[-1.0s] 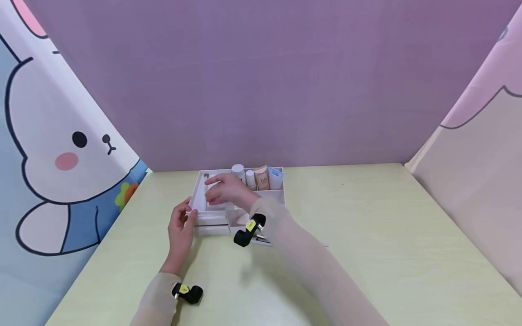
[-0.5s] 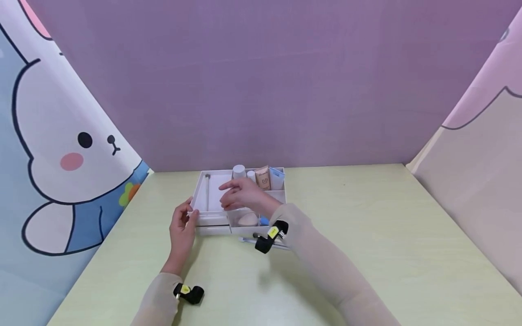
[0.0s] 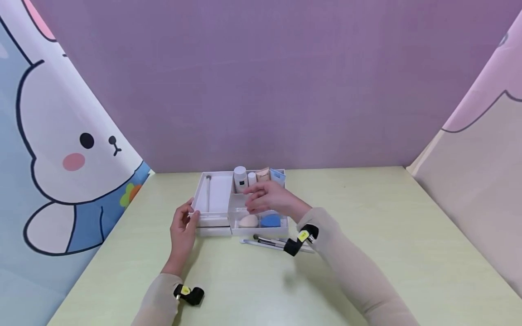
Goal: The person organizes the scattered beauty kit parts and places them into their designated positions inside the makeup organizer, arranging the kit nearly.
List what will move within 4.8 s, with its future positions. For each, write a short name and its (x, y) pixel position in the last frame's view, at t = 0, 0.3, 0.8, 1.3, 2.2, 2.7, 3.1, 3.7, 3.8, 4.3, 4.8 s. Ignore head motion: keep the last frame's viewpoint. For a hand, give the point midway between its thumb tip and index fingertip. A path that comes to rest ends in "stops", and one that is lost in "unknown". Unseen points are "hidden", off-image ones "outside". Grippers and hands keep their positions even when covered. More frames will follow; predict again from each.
light blue makeup brush: (285, 240) (285, 240) (285, 240) (285, 240) (308, 238) (308, 238) (307, 236) (309, 235) (309, 233) (305, 226) (296, 220)
right hand: (243, 199) (259, 203) (282, 218) (300, 230) (310, 243) (309, 242) (310, 242) (311, 243) (310, 241) (300, 234) (290, 228)

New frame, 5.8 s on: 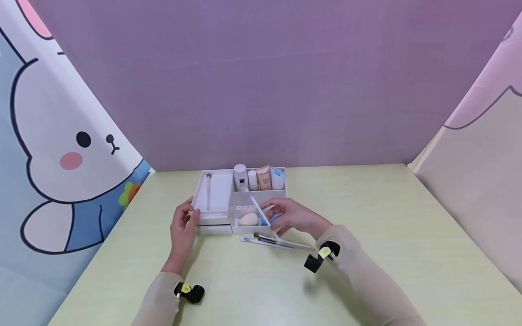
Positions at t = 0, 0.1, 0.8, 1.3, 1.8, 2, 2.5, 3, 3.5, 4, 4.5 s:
light blue makeup brush: (263, 215) (261, 214) (247, 209) (239, 205) (231, 200) (226, 195) (221, 187) (216, 183) (213, 195) (207, 197) (207, 197)
right hand: (264, 220) (262, 219) (247, 213) (238, 208) (230, 201) (225, 198) (219, 190) (213, 187) stops

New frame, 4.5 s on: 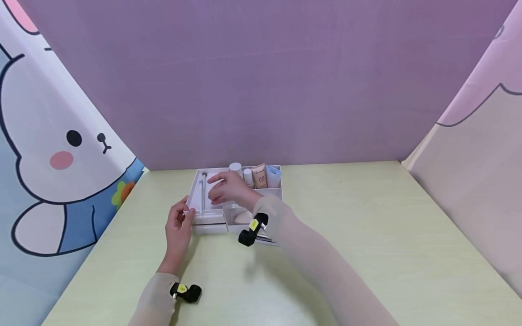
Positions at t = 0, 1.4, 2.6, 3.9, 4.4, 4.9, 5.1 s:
cream makeup brush with brown bristles: (267, 237) (267, 237) (267, 237) (276, 237) stops
right hand: (206, 190) (238, 216) (285, 239) (290, 238) stops

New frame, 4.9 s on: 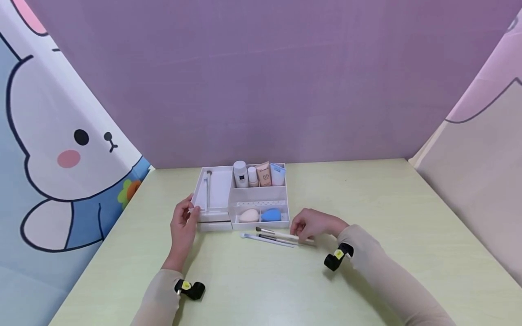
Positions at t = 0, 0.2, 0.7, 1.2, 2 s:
cream makeup brush with brown bristles: (285, 235) (285, 234) (271, 223) (256, 218) (240, 204)
right hand: (296, 239) (297, 240) (281, 234) (262, 230) (242, 216)

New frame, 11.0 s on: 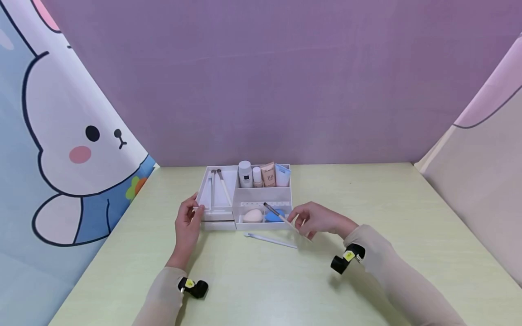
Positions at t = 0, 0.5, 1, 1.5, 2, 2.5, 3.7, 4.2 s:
beige makeup brush with dark metal ferrule: (284, 219) (274, 210) (268, 204) (260, 202) (248, 198) (239, 194) (226, 180) (223, 181)
right hand: (294, 229) (281, 221) (270, 213) (262, 208) (249, 205) (239, 199) (224, 186) (220, 185)

